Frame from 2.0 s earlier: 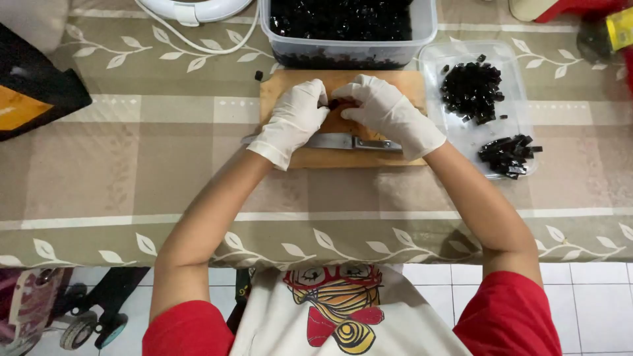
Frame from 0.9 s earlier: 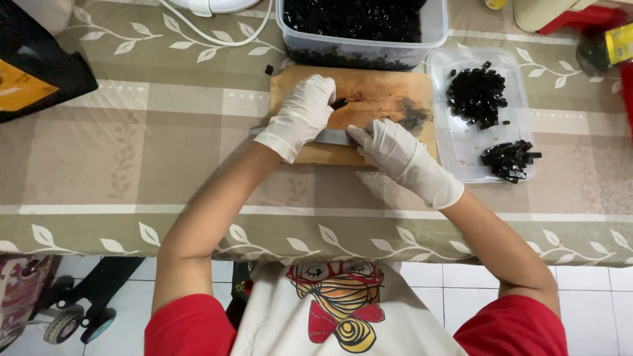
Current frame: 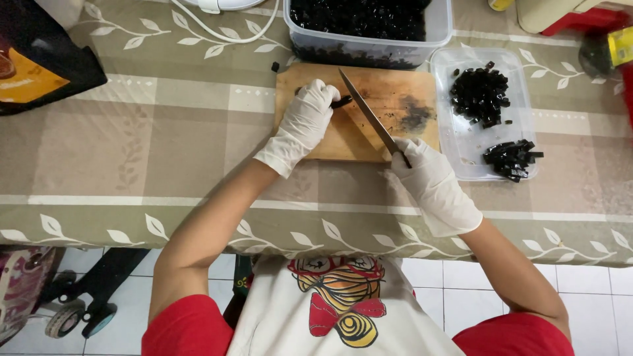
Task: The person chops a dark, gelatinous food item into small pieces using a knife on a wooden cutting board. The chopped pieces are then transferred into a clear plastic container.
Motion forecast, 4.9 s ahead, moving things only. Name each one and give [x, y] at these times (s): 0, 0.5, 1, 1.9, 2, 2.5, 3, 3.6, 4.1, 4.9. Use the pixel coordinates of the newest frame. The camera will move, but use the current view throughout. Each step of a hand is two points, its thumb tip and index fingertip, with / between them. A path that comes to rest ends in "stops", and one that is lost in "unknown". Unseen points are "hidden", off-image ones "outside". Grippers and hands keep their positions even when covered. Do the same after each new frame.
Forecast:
steel kitchen knife: [384, 134] [383, 141] [374, 136] [370, 143] [367, 140] [370, 142] [361, 141] [365, 142] [354, 140] [359, 126]
left hand: [330, 108]/[336, 96] [343, 105]/[340, 96] [343, 105]/[340, 97] [338, 105]/[334, 98] [337, 106]/[334, 99] [331, 109]/[327, 103] [331, 110]/[326, 104] [325, 112]/[322, 104] [327, 110]/[324, 103] [313, 67]/[313, 59]
right hand: [395, 156]/[392, 143] [394, 161]/[387, 131] [387, 154]/[376, 122] [384, 163]/[373, 133] [383, 161]/[371, 129] [390, 162]/[375, 134] [377, 163]/[365, 132] [380, 164]/[369, 133] [374, 163]/[359, 133] [391, 142]/[376, 127]

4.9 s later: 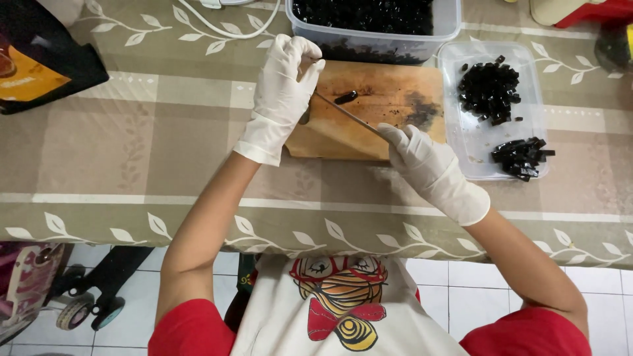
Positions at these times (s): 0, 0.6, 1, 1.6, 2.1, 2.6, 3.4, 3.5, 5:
black jelly strip bunch: [345, 98] [345, 98] [351, 95] [349, 95] [346, 92] [342, 90] [448, 70] [482, 74] hidden
left hand: [318, 65]/[317, 58] [317, 89]/[321, 76] [343, 101]/[350, 93] [337, 109]/[338, 87] [344, 103]/[342, 88] [344, 100]/[341, 83] [437, 81]/[450, 59] [474, 81]/[483, 65] [502, 144]/[503, 130]
right hand: [398, 141]/[383, 127] [391, 173]/[361, 122] [374, 155]/[366, 128] [355, 114]/[348, 81] [338, 101]/[338, 86] [344, 101]/[338, 75] [452, 80]/[451, 56] [487, 84]/[486, 64] [539, 130]/[535, 119]

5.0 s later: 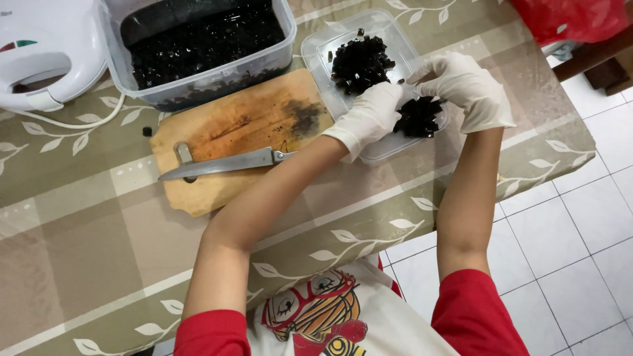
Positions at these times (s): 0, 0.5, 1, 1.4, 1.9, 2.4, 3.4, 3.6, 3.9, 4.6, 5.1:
black jelly strip bunch: hidden hidden hidden hidden hidden [408, 90] [255, 124] [243, 130] [239, 132] [226, 140] [226, 140]
left hand: [401, 115]/[396, 102] [397, 103]/[402, 104] [368, 88]/[373, 85] [380, 102]/[383, 96] [387, 115]/[391, 104] [397, 89]/[397, 96] [251, 118]/[249, 119] [249, 131]/[237, 125] [236, 128]/[233, 130] [217, 131]/[189, 124] [195, 115]/[171, 110]
right hand: [418, 94]/[411, 86] [407, 99]/[409, 90] [407, 100]/[382, 101] [405, 97]/[401, 96] [417, 105]/[404, 102] [415, 84]/[409, 82] [260, 123]/[257, 118] [247, 132]/[245, 125] [239, 131]/[235, 123] [257, 181]/[239, 153] [273, 153]/[269, 150]

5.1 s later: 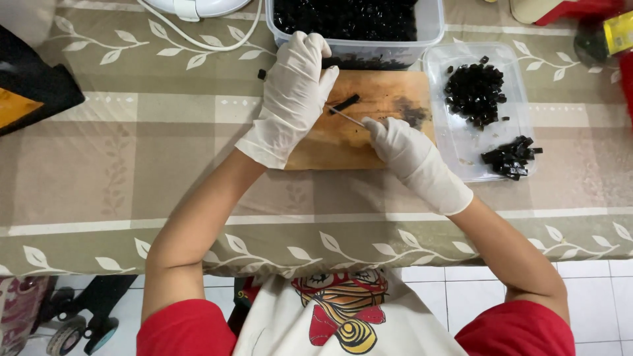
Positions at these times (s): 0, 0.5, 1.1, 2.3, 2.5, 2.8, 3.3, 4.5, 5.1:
steel kitchen knife: [360, 124] [397, 131] [394, 135] [391, 136] [390, 137] [384, 133] [390, 140] [383, 139] [380, 140]
left hand: [334, 68]/[322, 55] [349, 113]/[337, 96] [354, 103]/[346, 97] [347, 108]/[344, 99] [349, 106]/[341, 97] [349, 106]/[341, 96] [342, 116]/[337, 108] [337, 119]/[330, 111] [337, 120]/[329, 110]
right hand: [379, 131]/[375, 127] [417, 149]/[402, 120] [418, 167]/[399, 131] [420, 170]/[396, 131] [400, 141]/[395, 152] [405, 149]/[386, 121] [406, 165]/[397, 129] [396, 160]/[383, 126] [402, 163]/[387, 132]

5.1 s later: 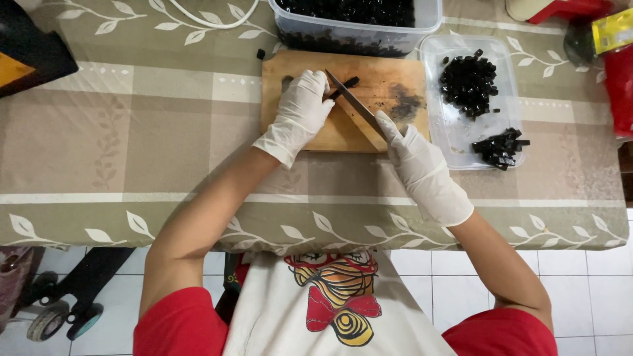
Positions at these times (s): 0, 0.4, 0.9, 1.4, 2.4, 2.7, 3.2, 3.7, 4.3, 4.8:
steel kitchen knife: [375, 123] [368, 122] [371, 123] [361, 118] [342, 115] stops
black jelly strip bunch: [344, 87] [345, 86] [346, 85] [348, 81] [347, 82] [347, 81] [344, 81] [340, 83] [345, 76] [471, 60]
left hand: [333, 102]/[326, 92] [334, 98]/[328, 90] [335, 99]/[328, 91] [332, 58]/[325, 48] [335, 95]/[336, 84] [340, 95]/[339, 81] [343, 96]/[339, 79] [344, 95]/[337, 76] [347, 90]/[344, 67] [463, 70]/[473, 47]
right hand: [395, 146]/[382, 113] [386, 146]/[378, 113] [392, 149]/[381, 115] [395, 128]/[369, 113] [349, 133]/[336, 111] [364, 90]/[352, 66] [352, 89]/[346, 70] [344, 94]/[339, 70] [350, 84]/[347, 61] [477, 65]/[480, 47]

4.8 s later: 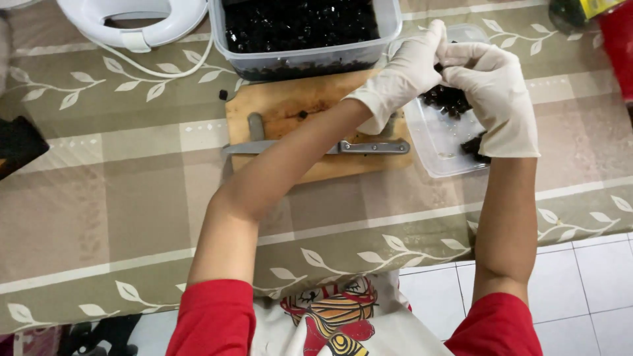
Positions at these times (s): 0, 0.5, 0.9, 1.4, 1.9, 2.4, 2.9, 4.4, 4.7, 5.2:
black jelly strip bunch: [438, 67] [463, 65] hidden hidden hidden hidden hidden hidden hidden hidden
black jelly strip bunch: hidden hidden hidden hidden hidden hidden [501, 120] [327, 112] [308, 114] [309, 115]
left hand: [436, 73]/[442, 49] [453, 63]/[464, 54] [389, 90]/[400, 84] [291, 115]/[308, 113] [400, 103]/[410, 102] [460, 102]/[465, 91] [495, 134]/[485, 117] [320, 113]/[307, 105] [300, 117]/[290, 110] [291, 120]/[286, 113]
right hand: [443, 76]/[443, 55] [470, 69]/[465, 54] [460, 100]/[452, 73] [468, 121]/[460, 96] [520, 121]/[512, 105] [517, 128]/[504, 114] [518, 122]/[504, 110] [336, 110]/[328, 109] [316, 111]/[303, 108] [325, 109]/[311, 104]

